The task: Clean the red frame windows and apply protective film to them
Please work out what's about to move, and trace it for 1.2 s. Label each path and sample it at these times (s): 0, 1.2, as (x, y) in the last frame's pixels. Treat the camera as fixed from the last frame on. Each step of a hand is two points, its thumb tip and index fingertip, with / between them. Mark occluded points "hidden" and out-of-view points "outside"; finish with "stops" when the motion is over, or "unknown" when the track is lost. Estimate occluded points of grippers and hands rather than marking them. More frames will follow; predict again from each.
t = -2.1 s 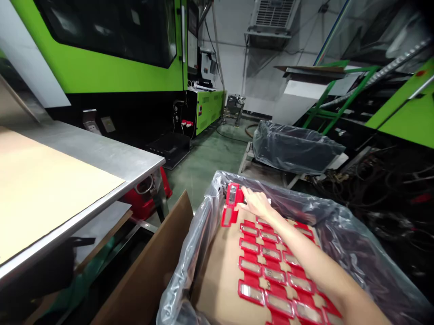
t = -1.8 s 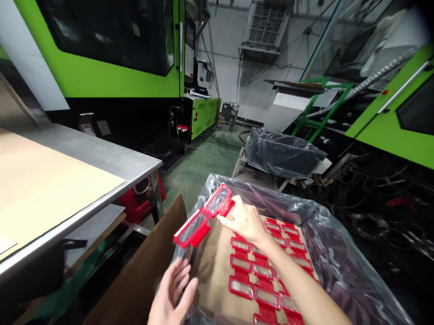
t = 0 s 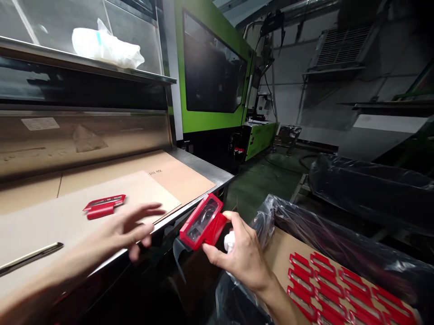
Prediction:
red frame with clear window: (203, 223) outside
white wiping cloth: (230, 241) outside
right hand: (207, 245)/(219, 219) outside

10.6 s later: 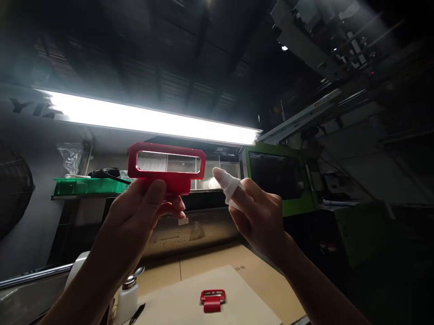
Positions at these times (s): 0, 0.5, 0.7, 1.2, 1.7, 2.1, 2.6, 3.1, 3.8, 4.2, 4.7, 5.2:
red frame with clear window: (167, 166) (171, 165) (167, 166) (163, 167) (161, 171) (164, 173) (165, 175) (173, 176) (178, 178) (179, 180) (177, 184) (177, 180)
white wiping cloth: (228, 184) (209, 175) (214, 172) (210, 172) (215, 174) (208, 174) (203, 179) (179, 184) (168, 193) (170, 189) (161, 200) (172, 190)
left hand: (167, 183)/(175, 190) (171, 182)/(183, 187) (170, 182)/(180, 189) (165, 182)/(174, 189) (161, 185)/(170, 194) (167, 187)/(176, 196) (165, 188)/(174, 199) (172, 193)/(177, 202) (180, 199)/(183, 202) (181, 200)/(184, 201) (182, 207)/(182, 202) (178, 200)/(181, 200)
right hand: (234, 197)/(216, 175) (227, 183)/(198, 166) (229, 183)/(209, 170) (223, 182)/(205, 172) (223, 185)/(208, 173) (220, 183)/(202, 171) (213, 188)/(195, 175) (192, 194)/(179, 186) (183, 199)/(165, 191) (180, 203)/(171, 190) (174, 212)/(157, 197) (184, 202)/(175, 195)

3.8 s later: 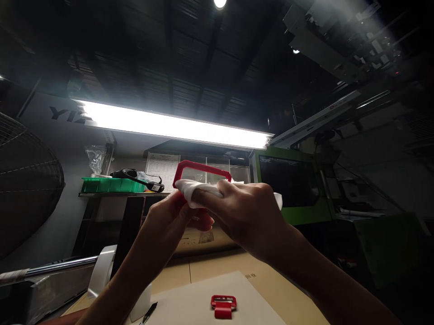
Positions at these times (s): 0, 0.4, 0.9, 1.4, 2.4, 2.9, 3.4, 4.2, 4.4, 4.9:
red frame with clear window: (202, 179) (203, 181) (200, 184) (200, 181) (164, 299) outside outside outside stops
white wiping cloth: (193, 192) (195, 189) (186, 199) (197, 190) (247, 261) outside outside outside outside outside
left hand: (205, 198)/(206, 202) (205, 200)/(206, 201) (205, 206)/(204, 202) (202, 199)/(203, 200) (152, 300)/(153, 315) outside (67, 314)/outside (104, 309)/outside (104, 312)/outside (104, 317)/outside
right hand: (207, 199)/(190, 190) (204, 202)/(195, 190) (198, 211)/(183, 196) (208, 202)/(198, 195) (225, 260)/(240, 279) (122, 301)/(121, 310) (101, 303)/(109, 304) outside outside outside

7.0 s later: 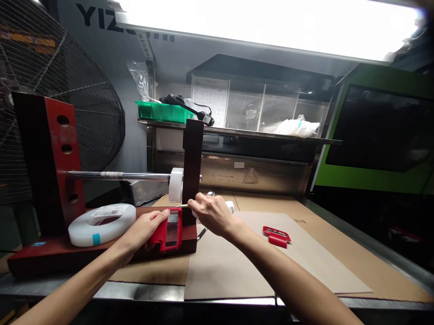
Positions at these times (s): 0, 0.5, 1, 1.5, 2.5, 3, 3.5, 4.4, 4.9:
red frame with clear window: (169, 230) (168, 231) (176, 236) (185, 241) (152, 222) (163, 226) (173, 223) stops
white wiping cloth: (229, 207) (228, 205) (226, 219) (224, 237) (199, 229) (199, 242) (204, 265) (194, 242) (189, 241)
slim metal utility knife: (186, 207) (185, 207) (222, 228) hidden hidden (246, 251) stops
right hand: (196, 206)/(196, 209) (193, 207)/(193, 210) (229, 227)/(227, 232) (198, 228)/(195, 231) (181, 197)/(179, 209) (177, 215)/(184, 221) (178, 242)/(185, 247) (183, 246)/(173, 241) (185, 242)/(172, 216)

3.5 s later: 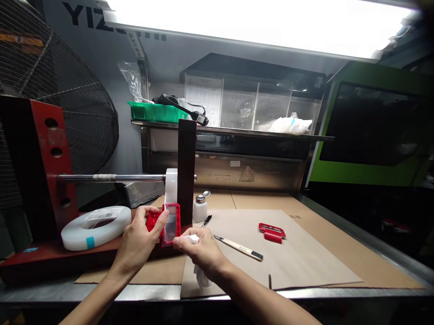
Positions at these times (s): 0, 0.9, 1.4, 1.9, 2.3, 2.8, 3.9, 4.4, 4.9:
red frame with clear window: (167, 224) (166, 224) (167, 226) (163, 226) (160, 229) (161, 228) (159, 231) (164, 254) outside
white wiping cloth: (199, 264) (188, 241) (184, 240) (194, 234) (233, 242) hidden (217, 203) (227, 240) outside
slim metal utility knife: (239, 247) (239, 247) (239, 247) (239, 247) (235, 249) (201, 204) (177, 209) (222, 247) (238, 259)
left hand: (166, 212)/(158, 213) (169, 216)/(156, 213) (157, 212)/(157, 211) (153, 212)/(156, 215) (165, 210)/(154, 218) (168, 208)/(155, 217) (165, 213)/(152, 222) (164, 228)/(169, 239) outside/(171, 320)
right hand: (172, 242)/(179, 247) (177, 246)/(167, 241) (179, 242)/(166, 217) (189, 233)/(183, 213) (231, 248)/(231, 244) (205, 208)/(206, 210) (188, 209)/(186, 213) (214, 244)/(213, 244) outside/(186, 323)

